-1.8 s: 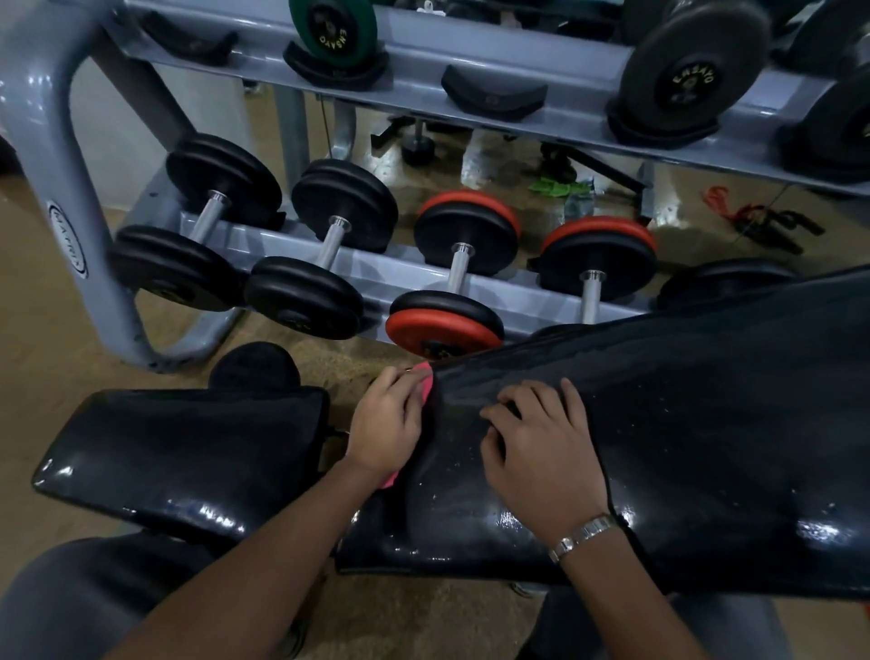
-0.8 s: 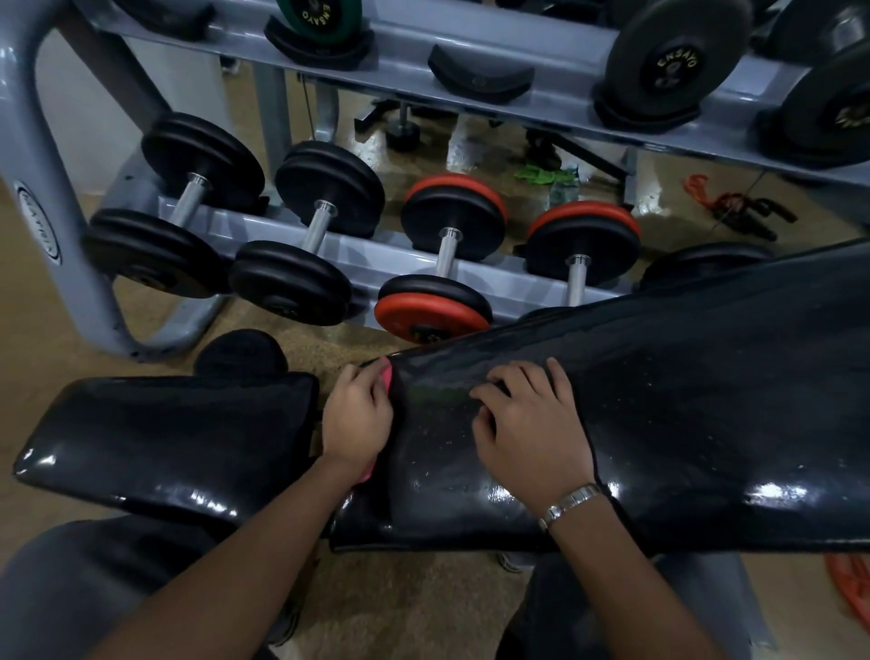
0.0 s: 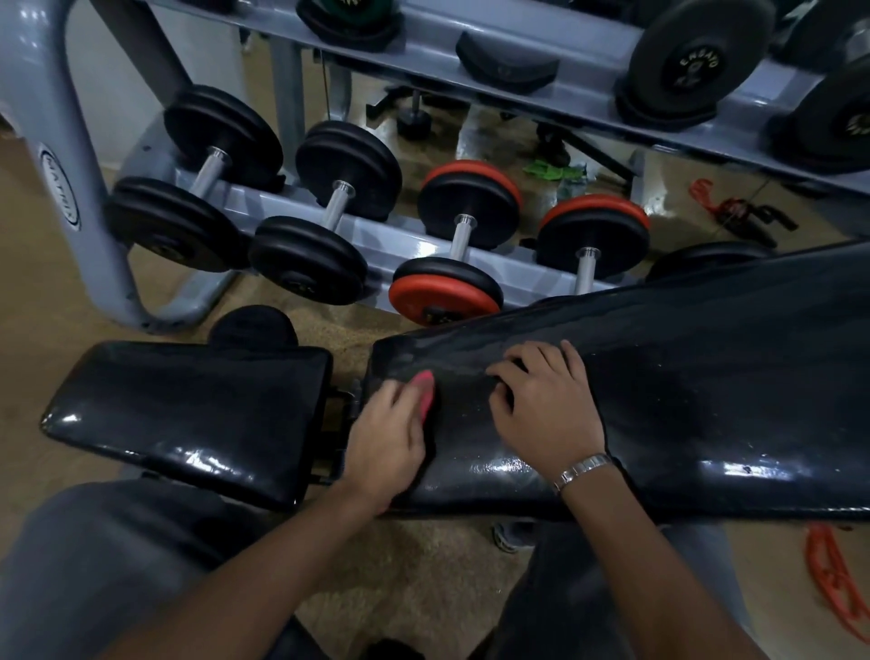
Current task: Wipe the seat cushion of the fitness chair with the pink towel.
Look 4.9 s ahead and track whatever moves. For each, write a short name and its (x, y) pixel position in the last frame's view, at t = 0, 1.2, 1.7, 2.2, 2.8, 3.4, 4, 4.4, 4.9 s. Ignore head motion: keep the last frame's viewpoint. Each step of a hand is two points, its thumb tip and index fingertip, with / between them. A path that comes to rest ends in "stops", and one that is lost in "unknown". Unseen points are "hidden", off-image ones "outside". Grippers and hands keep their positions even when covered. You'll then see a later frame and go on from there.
pink towel: (426, 396) (459, 360) (455, 321) (471, 322) (467, 379) (462, 388) (494, 443) (507, 462) (523, 470)
left hand: (414, 407)/(427, 378) (454, 361)/(459, 349) (448, 320)/(459, 315) (466, 321)/(475, 315) (456, 385)/(471, 365) (456, 394)/(463, 376) (475, 463)/(496, 437) (479, 497)/(505, 468) (489, 507)/(522, 473)
right hand: (503, 392)/(496, 377) (534, 375)/(519, 365) (549, 380)/(541, 366) (549, 384)/(541, 368) (547, 384)/(540, 368) (548, 381)/(542, 367) (545, 385)/(539, 369) (546, 386)/(537, 372) (606, 363)/(599, 350)

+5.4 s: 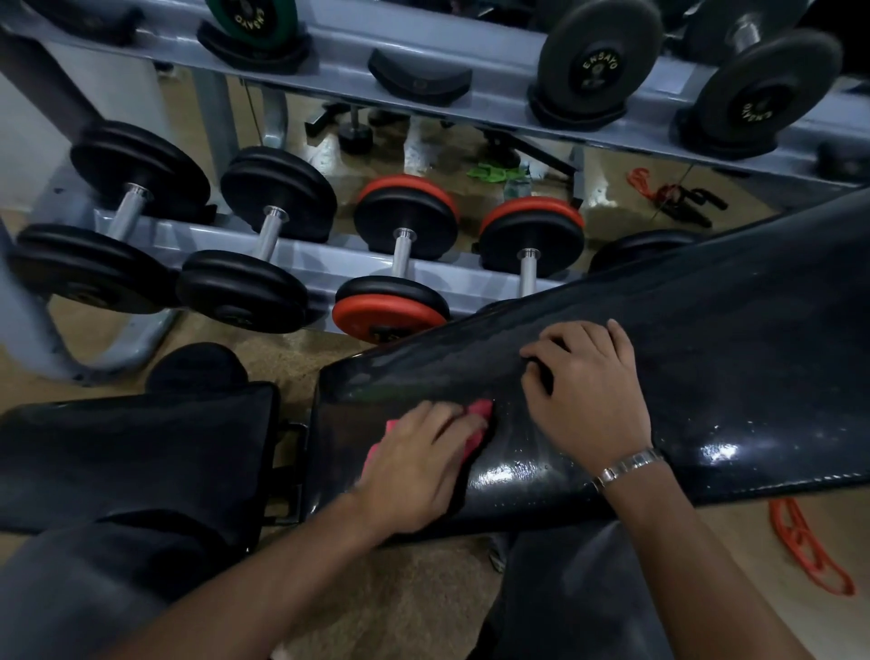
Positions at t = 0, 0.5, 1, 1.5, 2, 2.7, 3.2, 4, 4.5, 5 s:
pink towel: (474, 430) (451, 357) (433, 324) (428, 396) (478, 320) (446, 341) (455, 347) (485, 416) (497, 418) (469, 402)
left hand: (460, 439)/(477, 410) (441, 358)/(455, 340) (426, 321)/(432, 323) (454, 309)/(456, 313) (476, 319)/(481, 312) (451, 334)/(452, 322) (451, 350)/(459, 336) (469, 428)/(487, 409) (479, 434)/(491, 411) (459, 420)/(468, 398)
right hand: (536, 366)/(530, 355) (536, 368)/(530, 356) (539, 367)/(530, 358) (537, 369)/(529, 358) (536, 372)/(530, 361) (634, 353)/(623, 337) stops

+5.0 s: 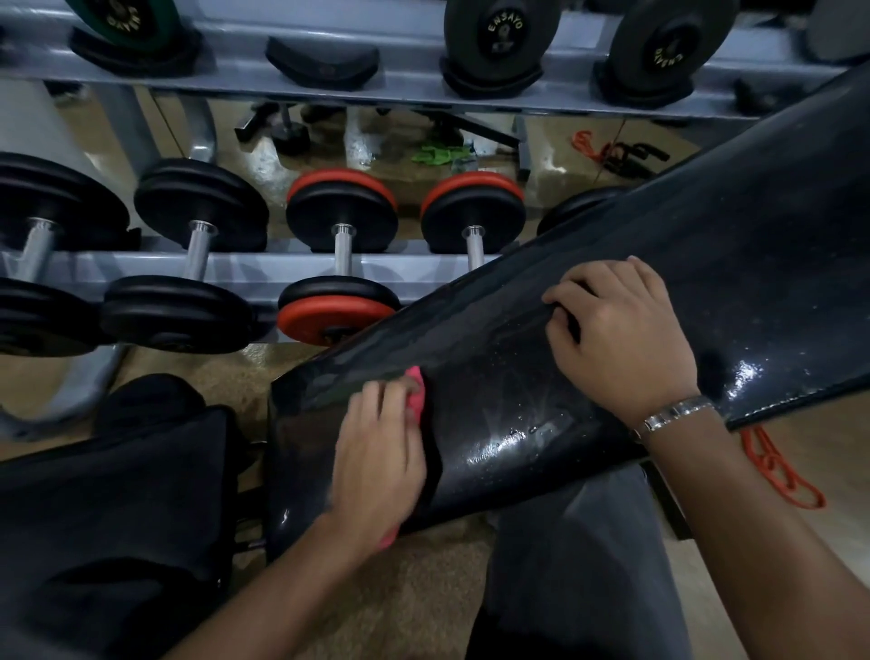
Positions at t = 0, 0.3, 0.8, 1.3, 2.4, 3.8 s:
pink towel: (415, 395) (474, 453) (461, 388) (440, 328) (444, 385) (528, 313)
left hand: (405, 415)/(414, 390) (452, 488)/(475, 454) (448, 411)/(460, 381) (434, 340)/(440, 320) (450, 294)/(460, 276) (521, 326)/(526, 284)
right hand: (566, 312)/(557, 302) (565, 313)/(557, 302) (564, 313)/(557, 301) (563, 313)/(555, 302) (564, 315)/(557, 303) (708, 267)/(698, 257)

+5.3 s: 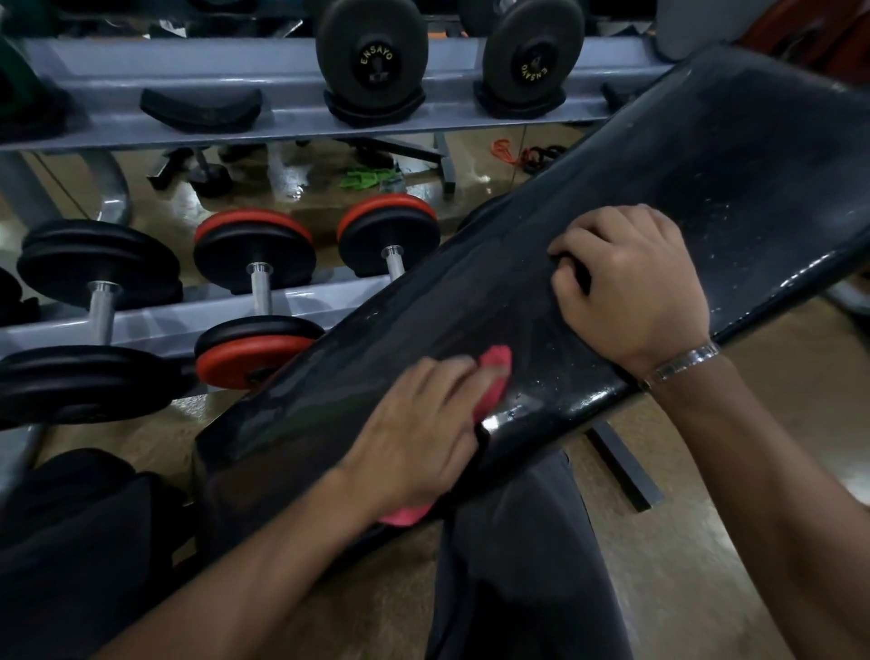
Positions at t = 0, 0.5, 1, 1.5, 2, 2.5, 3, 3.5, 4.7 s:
pink towel: (491, 388) (512, 401) (492, 375) (455, 295) (426, 351) (434, 323) (455, 327) (483, 375) (532, 276)
left hand: (464, 414)/(488, 361) (471, 434)/(512, 387) (466, 413)/(496, 363) (444, 303)/(460, 265) (438, 253)/(449, 236) (447, 229)/(451, 232) (462, 229)/(465, 225) (490, 272)/(505, 245) (528, 292)/(534, 263)
right hand: (571, 257)/(565, 253) (571, 257)/(563, 253) (569, 256)/(565, 255) (570, 256)/(566, 254) (573, 255)/(567, 253) (573, 254)/(566, 251) (572, 256)/(567, 253) (578, 258)/(570, 256) (672, 201)/(659, 200)

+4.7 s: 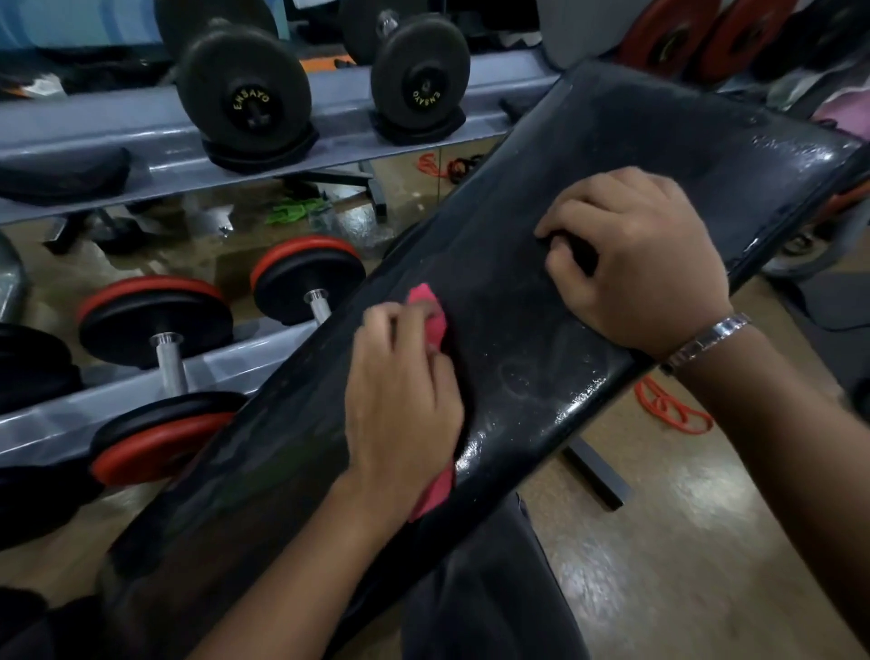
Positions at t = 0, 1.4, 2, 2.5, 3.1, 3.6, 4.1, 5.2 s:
pink towel: (434, 331) (566, 401) (407, 405) (404, 339) (437, 345) (451, 362) (492, 310) (564, 298)
left hand: (431, 351)/(435, 315) (550, 433)/(582, 399) (399, 308)/(417, 273) (388, 240)/(399, 220) (432, 242)/(450, 208) (452, 254)/(475, 216) (474, 245)/(474, 193) (510, 237)/(503, 221)
right hand: (560, 234)/(550, 232) (565, 231)/(556, 234) (573, 222)/(562, 230) (569, 223)/(560, 232) (573, 227)/(563, 236) (575, 224)/(563, 237) (685, 132)/(658, 141) (673, 135)/(649, 153)

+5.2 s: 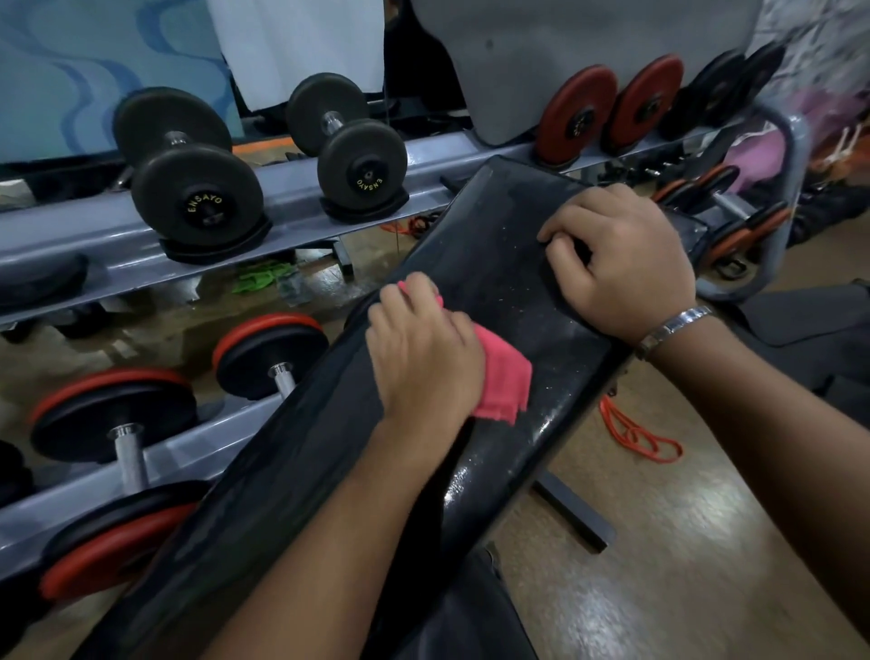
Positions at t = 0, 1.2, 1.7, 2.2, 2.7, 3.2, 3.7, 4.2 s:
pink towel: (493, 370) (430, 332) (426, 310) (462, 312) (507, 329) (544, 402) (547, 434) (573, 449)
left hand: (439, 321)/(433, 306) (403, 283)/(414, 255) (410, 258)/(418, 218) (432, 253)/(434, 213) (480, 272)/(481, 217) (522, 338)/(547, 279) (538, 381)/(582, 327) (562, 387)/(611, 336)
right hand: (558, 232)/(545, 243) (567, 226)/(553, 240) (566, 224)/(552, 238) (568, 224)/(556, 239) (573, 224)/(560, 239) (593, 216)/(576, 232) (625, 206)/(592, 225) (630, 202)/(596, 224)

